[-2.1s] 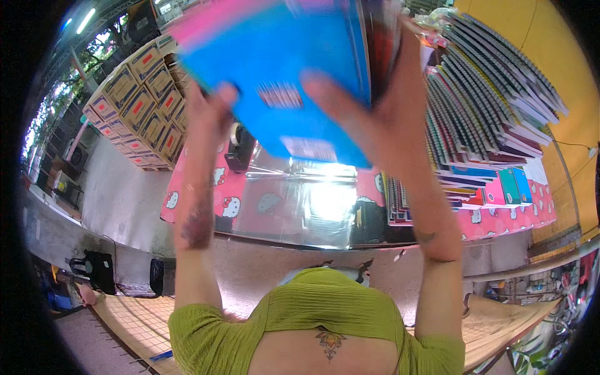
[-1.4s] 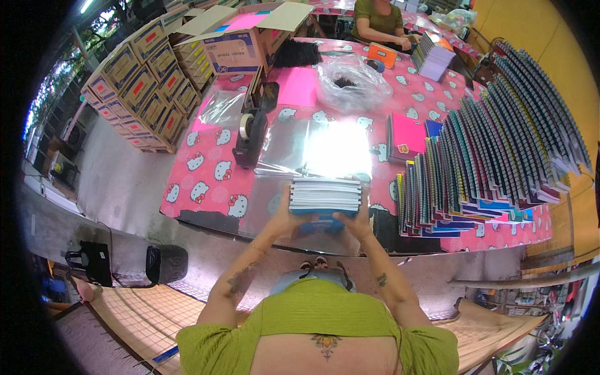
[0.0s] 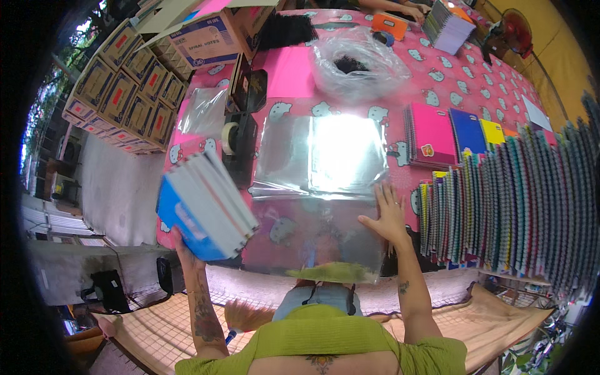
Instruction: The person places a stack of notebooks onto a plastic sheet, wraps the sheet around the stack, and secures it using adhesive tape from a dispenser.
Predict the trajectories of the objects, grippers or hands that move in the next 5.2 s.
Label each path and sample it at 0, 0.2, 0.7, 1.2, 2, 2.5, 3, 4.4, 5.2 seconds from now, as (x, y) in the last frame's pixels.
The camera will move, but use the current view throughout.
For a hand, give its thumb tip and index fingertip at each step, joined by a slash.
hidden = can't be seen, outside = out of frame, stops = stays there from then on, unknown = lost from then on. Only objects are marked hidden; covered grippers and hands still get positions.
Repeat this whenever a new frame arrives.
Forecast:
spiral notebook stack with blue and purple covers: (206, 208) (185, 212) (316, 194) (322, 192) (322, 196) (322, 196) (319, 190) (325, 190) (323, 187)
clear plastic sheet: (319, 195) (319, 195) (319, 195) (319, 195) (328, 202) (317, 202) (321, 192) (328, 170) (323, 185)
left hand: (175, 230)/(184, 215) (179, 237)/(189, 226) (298, 184)/(295, 184) (298, 179)/(287, 181) (275, 242)/(277, 235) (262, 248)/(264, 244) (264, 177)/(266, 181) (329, 137)/(330, 128) (325, 198)/(328, 188)
right hand: (362, 220)/(379, 185) (364, 221)/(383, 186) (352, 202)/(354, 192) (358, 198)/(359, 195) (341, 258)/(343, 249) (351, 258)/(356, 251) (327, 224)/(332, 201) (311, 231)/(312, 208) (311, 228)/(315, 200)

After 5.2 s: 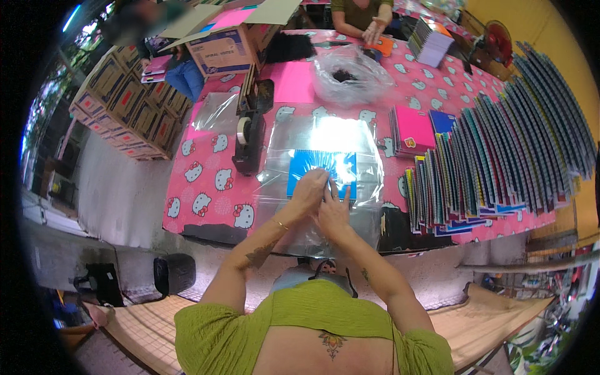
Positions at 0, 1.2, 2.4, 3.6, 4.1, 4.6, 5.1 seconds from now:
spiral notebook stack with blue and purple covers: (322, 175) (321, 176) (321, 175) (318, 171) (308, 177) (300, 178) (313, 172)
clear plastic sheet: (322, 173) (320, 174) (321, 175) (318, 171) (308, 177) (300, 175) (313, 167)
left hand: (325, 183)/(327, 175) (237, 156)/(236, 155) (327, 183)/(311, 187) (292, 180)/(280, 148) (242, 161)/(245, 161) (284, 146)/(289, 133) (307, 144)/(311, 140)
right hand: (311, 213)/(315, 188) (335, 205)/(335, 183) (330, 208)/(333, 188) (339, 175)/(348, 146) (283, 171)/(294, 153) (283, 167)/(289, 151) (348, 168)/(353, 136)

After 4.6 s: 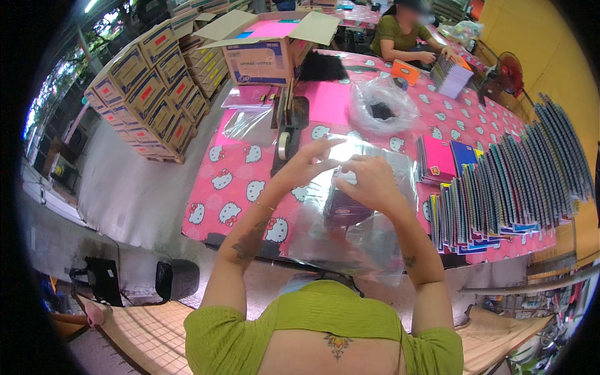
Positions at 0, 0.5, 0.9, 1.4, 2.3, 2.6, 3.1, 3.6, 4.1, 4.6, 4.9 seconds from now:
spiral notebook stack with blue and purple covers: (352, 197) (361, 192) (358, 196) (361, 191) (363, 192) (362, 195) (360, 190) (361, 192) (362, 193) (356, 193) (365, 189)
clear plastic sheet: (352, 194) (362, 188) (358, 191) (361, 186) (364, 187) (362, 192) (360, 186) (361, 189) (362, 190) (356, 189) (365, 186)
left hand: (334, 166)/(340, 154) (355, 166)/(359, 162) (360, 174)/(365, 169) (363, 152)/(356, 143) (349, 175)/(353, 166) (347, 197)/(353, 175) (354, 178)/(349, 155) (277, 170)/(275, 172) (287, 173)/(283, 170) (355, 172)/(352, 177) (371, 194)/(364, 163)
right hand: (337, 186)/(341, 171) (392, 190)/(400, 162) (370, 216)/(363, 186) (370, 160)/(364, 153) (376, 171)/(368, 153) (374, 202)/(369, 179) (368, 183)/(371, 168) (374, 171)/(372, 166) (375, 171)/(374, 167) (369, 174)/(369, 161) (376, 179)/(380, 160)

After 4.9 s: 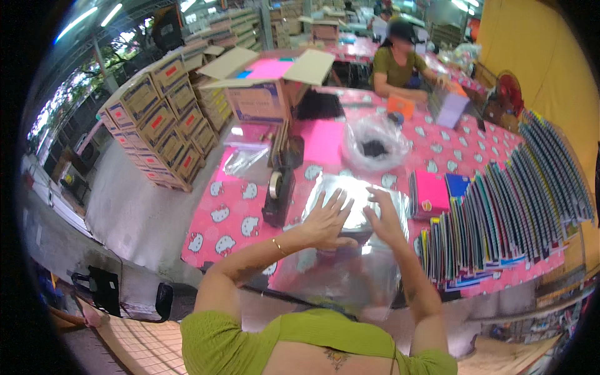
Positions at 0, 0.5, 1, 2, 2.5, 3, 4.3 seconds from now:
spiral notebook stack with blue and purple covers: (344, 228) (345, 224) (342, 244) (325, 243) (341, 245) stops
clear plastic sheet: (344, 225) (348, 221) (342, 241) (321, 240) (340, 240) stops
left hand: (352, 233)/(345, 203) (313, 246)/(299, 217) (277, 204)/(281, 200) (305, 215)/(310, 203) (335, 220)/(339, 218) (354, 230)/(359, 218) (327, 233)/(329, 193)
right hand: (356, 218)/(360, 199) (370, 238)/(363, 223) (379, 217)/(382, 202) (315, 234)/(323, 215) (353, 258)/(367, 237) (347, 269)/(343, 241) (356, 234)/(347, 208)

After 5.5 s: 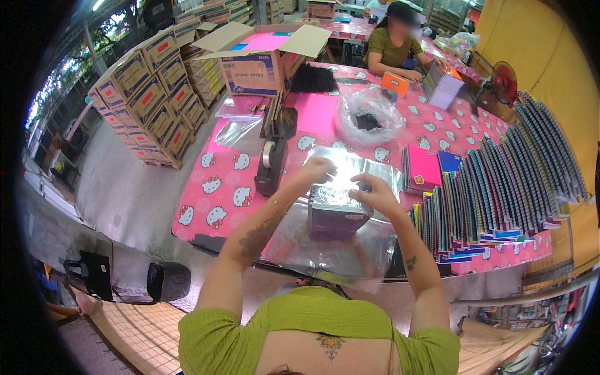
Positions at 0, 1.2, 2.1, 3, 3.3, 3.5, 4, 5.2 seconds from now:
spiral notebook stack with blue and purple covers: (338, 208) (340, 210) (214, 178) (217, 160) stops
clear plastic sheet: (338, 202) (340, 206) (214, 178) (217, 160) stops
spiral notebook stack with blue and purple covers: hidden hidden hidden (551, 148) (551, 148) (551, 155) (554, 146) (383, 179)
left hand: (331, 169)/(331, 171) (346, 189)/(343, 181) (203, 183)/(199, 182) (282, 98)/(266, 80) (533, 142)/(562, 119) (536, 148)/(567, 135) (536, 144)/(561, 116) (357, 208)/(342, 162)
right hand: (351, 194)/(353, 182) (354, 193)/(356, 180) (339, 202)/(340, 189) (527, 266)/(535, 260) (568, 210)/(566, 196) (571, 198)/(566, 186) (571, 193)/(579, 175) (395, 194)/(446, 146)

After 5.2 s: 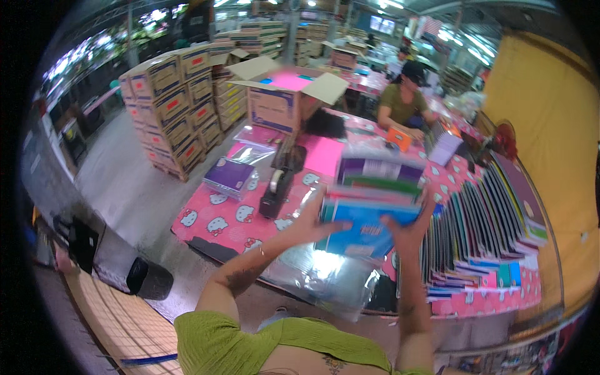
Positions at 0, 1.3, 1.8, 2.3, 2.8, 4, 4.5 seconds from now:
spiral notebook stack with blue and purple covers: (371, 208) (325, 262) (334, 241) stops
left hand: (346, 228)/(339, 190) (327, 277)/(335, 239) (324, 231)/(318, 233) (326, 235)/(306, 231) (297, 245)/(297, 234) (306, 221)/(309, 232) (284, 272)/(287, 267)
right hand: (379, 218)/(427, 183) (326, 275)/(351, 253) (354, 257)/(351, 256) (357, 255)/(354, 259) (367, 260)/(374, 247) (369, 250)/(360, 254) (346, 290)/(348, 286)

